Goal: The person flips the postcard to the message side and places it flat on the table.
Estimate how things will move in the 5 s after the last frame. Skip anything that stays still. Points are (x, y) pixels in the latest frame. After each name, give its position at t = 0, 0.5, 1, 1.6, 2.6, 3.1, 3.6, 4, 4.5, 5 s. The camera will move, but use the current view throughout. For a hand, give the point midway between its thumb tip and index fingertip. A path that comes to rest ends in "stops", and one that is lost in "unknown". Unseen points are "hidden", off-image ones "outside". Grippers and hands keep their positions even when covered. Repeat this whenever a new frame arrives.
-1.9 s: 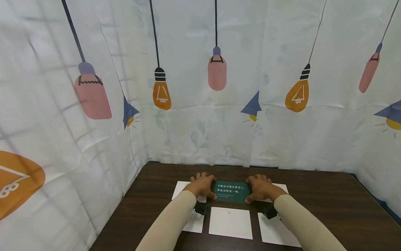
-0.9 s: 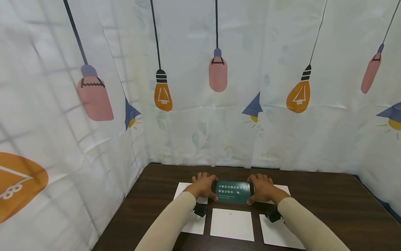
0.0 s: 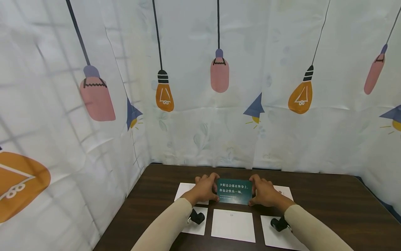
left hand: (214, 190) (212, 187) (210, 191) (210, 191) (210, 191) (212, 194) (212, 197) stops
right hand: (244, 193) (245, 189) (246, 194) (247, 193) (245, 195) (242, 197) (242, 199) stops

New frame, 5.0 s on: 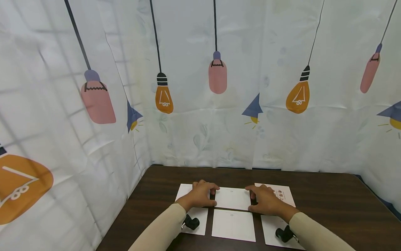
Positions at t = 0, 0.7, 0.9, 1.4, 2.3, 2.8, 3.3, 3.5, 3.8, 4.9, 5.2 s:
left hand: (212, 199) (225, 197) (229, 198) (237, 199) (246, 195) (251, 194) (253, 192) (253, 193) (253, 193) (253, 193) (253, 189)
right hand: (241, 202) (250, 200) (255, 199) (265, 200) (278, 198) (282, 196) (284, 196) (284, 196) (284, 197) (284, 195) (285, 191)

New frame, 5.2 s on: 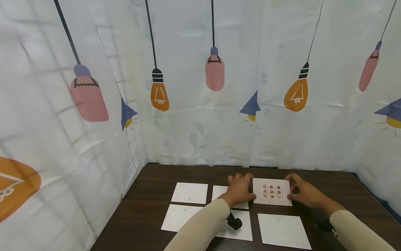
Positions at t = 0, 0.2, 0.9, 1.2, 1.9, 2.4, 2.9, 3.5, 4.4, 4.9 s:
pale pink postcard with red characters: (272, 192) (272, 191) (272, 189) (272, 189) (273, 191) (274, 191) (275, 194) (275, 195) (276, 198) (276, 200)
left hand: (251, 188) (250, 186) (249, 186) (249, 188) (250, 191) (250, 192) (250, 190) (253, 196) (255, 201) (255, 204)
right hand: (283, 190) (284, 188) (284, 192) (284, 191) (285, 195) (285, 196) (286, 197) (284, 196) (285, 201) (285, 204)

